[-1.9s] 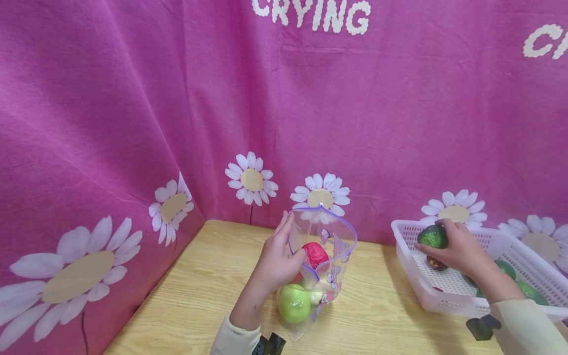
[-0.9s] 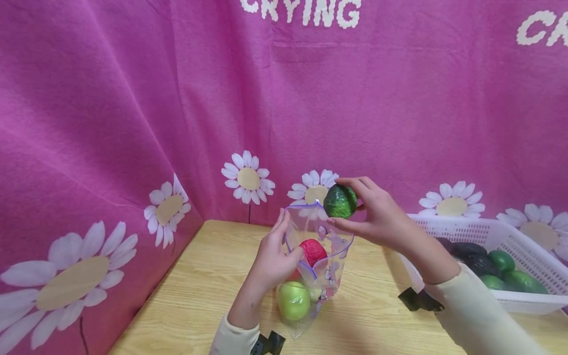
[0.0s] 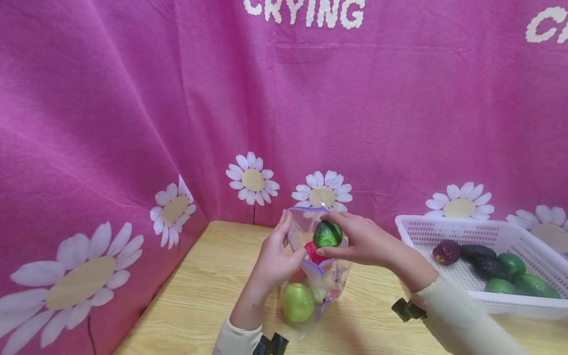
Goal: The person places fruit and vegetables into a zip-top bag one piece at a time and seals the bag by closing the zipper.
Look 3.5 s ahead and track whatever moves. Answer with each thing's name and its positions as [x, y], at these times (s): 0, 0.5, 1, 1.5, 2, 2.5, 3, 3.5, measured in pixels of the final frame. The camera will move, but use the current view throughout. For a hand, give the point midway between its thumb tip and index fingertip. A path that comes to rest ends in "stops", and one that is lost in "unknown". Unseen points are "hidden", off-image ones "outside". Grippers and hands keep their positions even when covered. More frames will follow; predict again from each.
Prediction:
bumpy green avocado: [328, 235] [331, 241] [331, 244] [330, 245] [332, 247] [326, 279] stops
right hand: [322, 235] [323, 243] [323, 244] [323, 246] [324, 248] [327, 242] [341, 231] [340, 222]

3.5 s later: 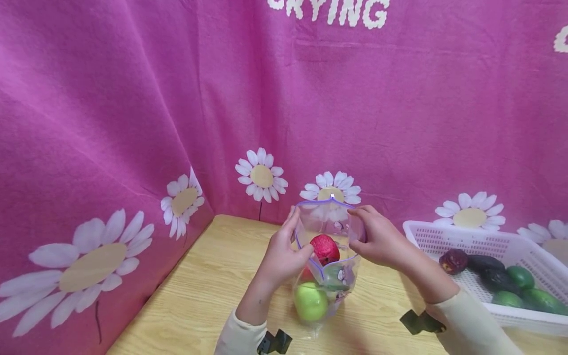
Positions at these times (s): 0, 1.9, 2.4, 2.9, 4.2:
dark purple fruit: [453, 261] [453, 261] [453, 261] [453, 260] [445, 236]

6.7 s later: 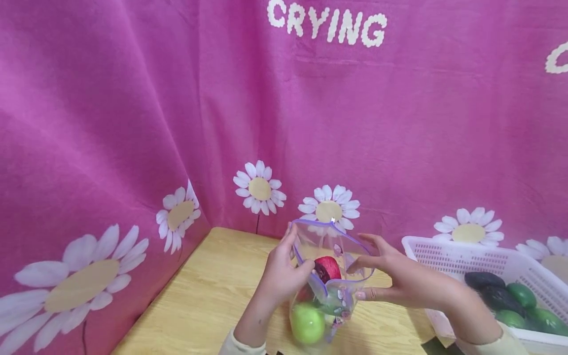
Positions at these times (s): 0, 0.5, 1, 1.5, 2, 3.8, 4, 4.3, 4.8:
black avocado: [501, 300] [501, 300] [501, 300] [501, 300] [501, 300] hidden [480, 293] [473, 292] [469, 273]
left hand: [306, 238] [319, 240] [308, 233] [312, 239] [315, 238] [305, 236] stops
right hand: [352, 278] [353, 245] [362, 240] [357, 248] [364, 251] unknown

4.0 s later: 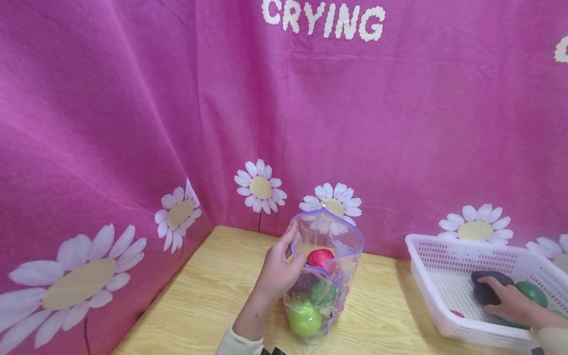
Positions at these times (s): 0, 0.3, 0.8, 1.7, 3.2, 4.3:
black avocado: [487, 293] [480, 292] [474, 273] [376, 201] [323, 266] [318, 274]
right hand: [476, 290] [469, 288] [462, 270] [369, 201] [327, 243] [386, 215]

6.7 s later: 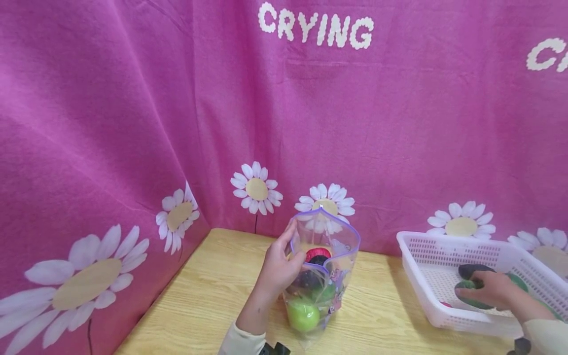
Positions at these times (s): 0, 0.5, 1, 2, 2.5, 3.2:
green avocado: hidden [451, 245] [415, 209] [323, 224] [318, 235] [308, 247]

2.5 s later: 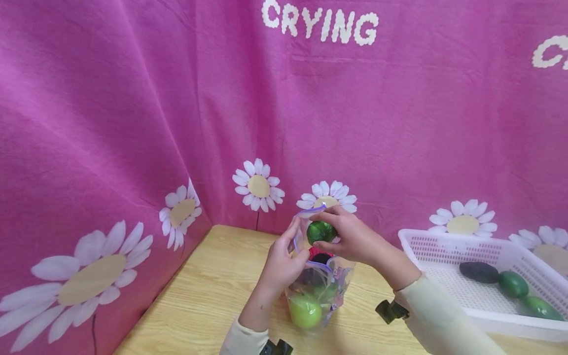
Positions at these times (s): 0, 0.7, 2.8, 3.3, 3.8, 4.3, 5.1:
green avocado: [321, 233] [310, 244] stops
large glossy green avocado: [539, 309] [539, 309] hidden hidden hidden [431, 240] [344, 221]

